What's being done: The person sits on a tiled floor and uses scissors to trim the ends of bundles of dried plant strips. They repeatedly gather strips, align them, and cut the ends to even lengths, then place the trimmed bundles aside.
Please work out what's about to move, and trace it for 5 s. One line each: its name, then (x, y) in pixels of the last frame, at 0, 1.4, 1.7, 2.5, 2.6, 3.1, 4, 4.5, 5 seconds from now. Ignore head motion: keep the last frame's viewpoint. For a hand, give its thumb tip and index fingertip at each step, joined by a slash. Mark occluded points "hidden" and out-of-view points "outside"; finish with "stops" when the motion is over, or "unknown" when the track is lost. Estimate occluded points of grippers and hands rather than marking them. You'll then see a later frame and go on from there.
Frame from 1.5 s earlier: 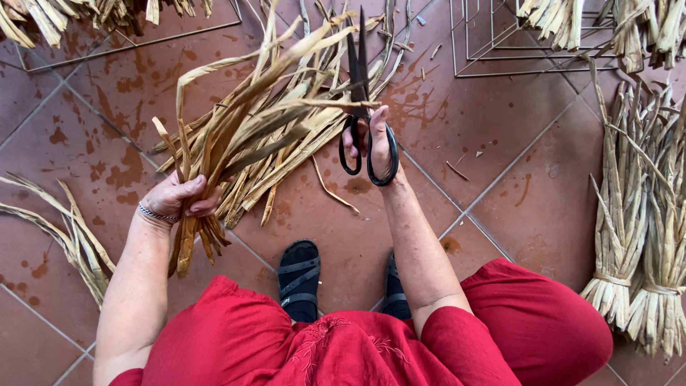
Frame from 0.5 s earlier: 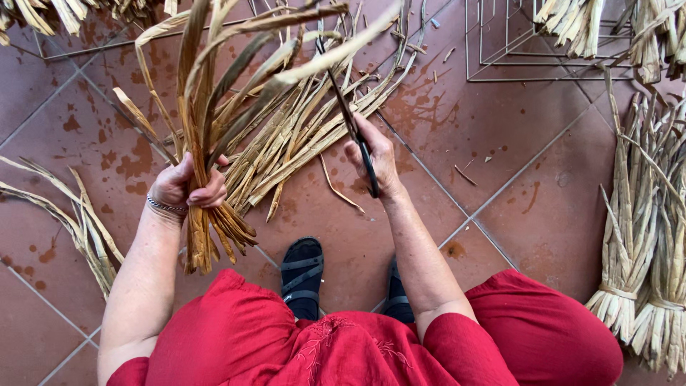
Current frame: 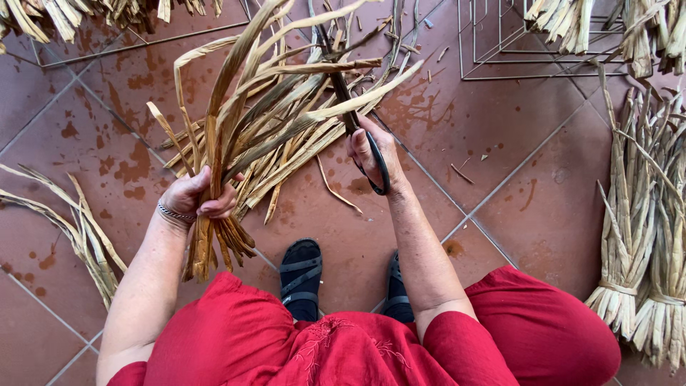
black metal scissors: (348, 115) (296, 139) (381, 111) (443, 165) stops
loose bundle of dried brown plant strips: (222, 145) (240, 139) (217, 127) (256, 111) (290, 102) (421, 77) (362, 94) (300, 87) (338, 125)
left hand: (203, 166)/(240, 177) (224, 153)/(264, 168) (217, 154)/(242, 137) (284, 134)/(284, 119) (315, 126)/(315, 106) (433, 106)/(431, 95) (378, 76)/(385, 82) (362, 135)/(361, 119) (371, 153)/(363, 52)
right hand: (355, 132)/(344, 116) (318, 137)/(294, 153) (368, 121)/(379, 124) (389, 134)/(390, 121) (392, 104)/(364, 82) (418, 74)/(424, 70) (376, 131)/(393, 56) (399, 99)/(398, 88) (359, 107)/(360, 96)

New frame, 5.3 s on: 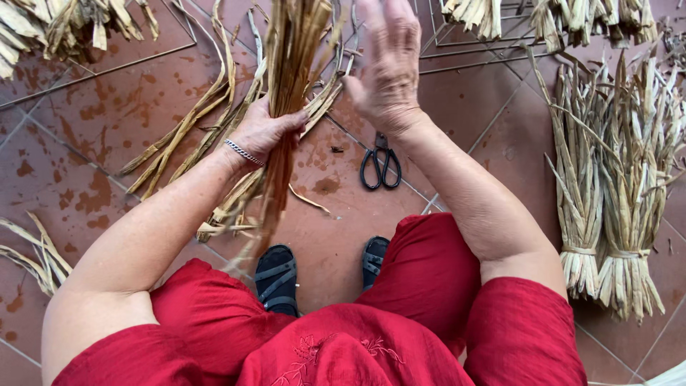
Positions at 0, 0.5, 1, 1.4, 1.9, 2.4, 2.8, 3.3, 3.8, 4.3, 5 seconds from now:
black metal scissors: (381, 145) (381, 145) (381, 145) (381, 145) (381, 145) (381, 145) (378, 162) (379, 155) (367, 95) (265, 114) (277, 131)
loose bundle of dried brown plant strips: (284, 118) (302, 134) (286, 140) (288, 148) (292, 149) (284, 154) (275, 167) (270, 158) (271, 142) (262, 139) (267, 146)
left hand: (307, 117)/(305, 106) (318, 132)/(324, 125) (313, 122)/(309, 119) (323, 140)/(315, 115) (307, 136)/(308, 135) (301, 144)/(302, 139) (292, 153)/(288, 146) (283, 143)/(284, 146) (279, 118)/(275, 113) (257, 99)/(255, 90) (268, 109)/(273, 110)
right hand: (337, 72)/(362, 3) (324, 96)/(326, 69) (330, 90)/(344, 77) (318, 99)/(326, 96) (335, 95)/(329, 89) (360, 153)/(373, 146) (375, 195)/(392, 174) (377, 186)/(391, 161) (367, 108)/(367, 109) (282, 136)/(292, 107) (285, 155)/(293, 128)

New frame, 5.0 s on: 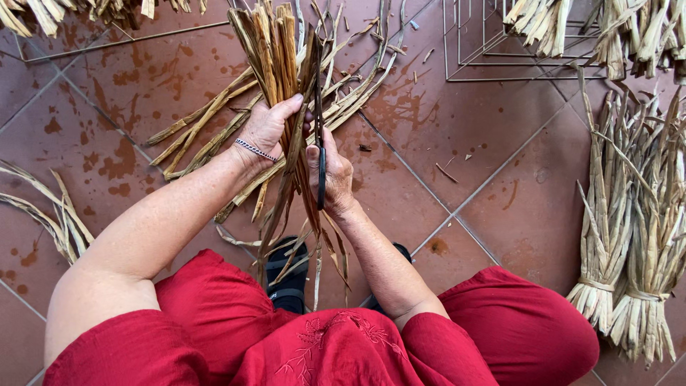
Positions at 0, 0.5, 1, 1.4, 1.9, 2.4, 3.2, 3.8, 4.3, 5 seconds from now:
black metal scissors: (318, 127) (332, 117) (341, 127) (344, 122) (351, 123) (350, 120) (364, 120) (334, 127) (335, 129) (328, 129)
loose bundle of dried brown plant strips: (292, 134) (285, 135) (301, 143) (286, 135) (280, 140) (271, 138) (269, 141) (266, 139) (269, 138) (274, 142)
left hand: (299, 97)/(303, 99) (301, 102)/(300, 104) (315, 118)/(320, 123) (306, 109)/(305, 113) (304, 116)/(299, 120) (292, 104)/(290, 110) (289, 114)/(289, 123) (288, 112)/(289, 113) (291, 108)/(291, 109) (285, 105)/(298, 117)
right hand: (309, 147)/(321, 120) (328, 139)/(332, 114) (337, 141)/(331, 121) (335, 141)/(335, 119) (345, 138)/(338, 122) (353, 134)/(339, 112) (359, 136)/(343, 122) (321, 149)/(335, 117) (323, 150)/(325, 127) (321, 150)/(324, 119)

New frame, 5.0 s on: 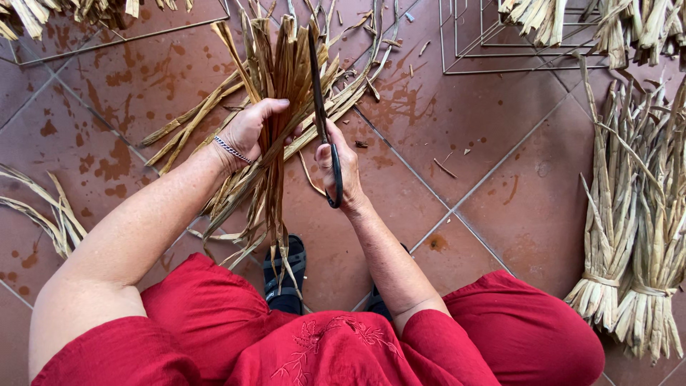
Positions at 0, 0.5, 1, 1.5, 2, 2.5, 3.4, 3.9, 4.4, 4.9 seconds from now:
black metal scissors: (323, 125) (328, 122) (334, 121) (337, 119) (322, 120) (329, 120) (340, 118) (328, 120) (330, 116) (333, 116)
left hand: (284, 102)/(297, 114) (291, 99)/(298, 111) (297, 111)/(292, 102) (300, 115)/(301, 111) (307, 111)/(302, 112) (300, 102)/(296, 103) (303, 110)/(300, 114) (305, 108)/(301, 94) (310, 110)/(307, 94) (317, 126)/(314, 95)
right hand: (321, 147)/(323, 115) (320, 143)/(326, 115) (340, 142)/(331, 108) (335, 138)/(330, 122) (313, 148)/(332, 107) (318, 141)/(331, 110) (335, 136)/(332, 121) (320, 145)/(333, 108) (316, 144)/(339, 107) (321, 138)/(332, 114)

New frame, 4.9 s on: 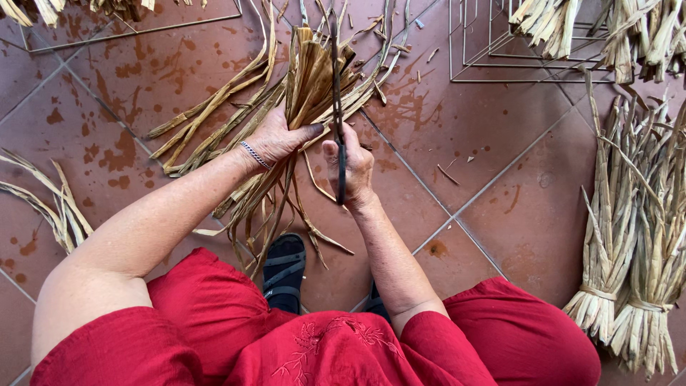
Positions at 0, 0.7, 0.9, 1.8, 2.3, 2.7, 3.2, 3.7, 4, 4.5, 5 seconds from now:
black metal scissors: (338, 120) (357, 113) (350, 114) (345, 116) (350, 117) (364, 110) (332, 118) stops
loose bundle of dried brown plant strips: (287, 145) (278, 136) (279, 136) (277, 137) (277, 140) (278, 141) (280, 136) (273, 135) (272, 136) (273, 136) (278, 134)
left hand: (322, 129)/(321, 98) (304, 110)/(311, 119) (301, 102)/(312, 119) (294, 94)/(305, 112) (300, 100)/(300, 124) (306, 110)/(302, 108) (299, 105)/(303, 118) (301, 115)/(296, 110) (287, 88)/(290, 108) (298, 111)/(294, 99) (294, 96)/(293, 99)
right hand: (326, 142)/(337, 118) (341, 133)/(367, 100) (333, 138)/(360, 99) (334, 140)/(354, 104) (342, 136)/(346, 117) (361, 133)/(355, 107) (331, 138)/(330, 115) (330, 139)/(320, 119) (328, 143)/(326, 118) (326, 147)/(340, 112) (321, 143)/(336, 112)

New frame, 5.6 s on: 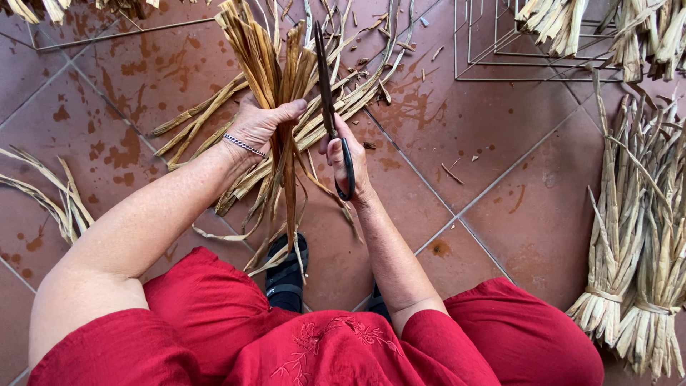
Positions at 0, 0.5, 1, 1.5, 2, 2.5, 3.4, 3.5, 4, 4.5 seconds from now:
black metal scissors: (329, 118) (326, 121) (338, 115) (363, 91) (368, 91) (365, 80) (365, 82) (368, 84) (373, 82) (361, 90)
loose bundle of dried brown plant strips: (283, 131) (283, 132) (282, 132) (289, 146) (284, 148) stops
left hand: (299, 103)/(294, 92) (299, 105)/(296, 95) (298, 104)/(299, 104) (308, 122)/(321, 120) (298, 117)/(311, 110) (304, 122)/(310, 112) (316, 137)/(313, 99) (313, 136)/(319, 112) (304, 128)/(304, 102) (307, 137)/(292, 96)
right hand: (333, 140)/(330, 108) (326, 140)/(323, 115) (342, 131)/(323, 125) (325, 115)/(351, 83) (331, 111)/(356, 80) (334, 101)/(363, 71) (323, 110)/(347, 79) (325, 110)/(349, 79) (330, 99)/(364, 71) (316, 105)/(348, 79)

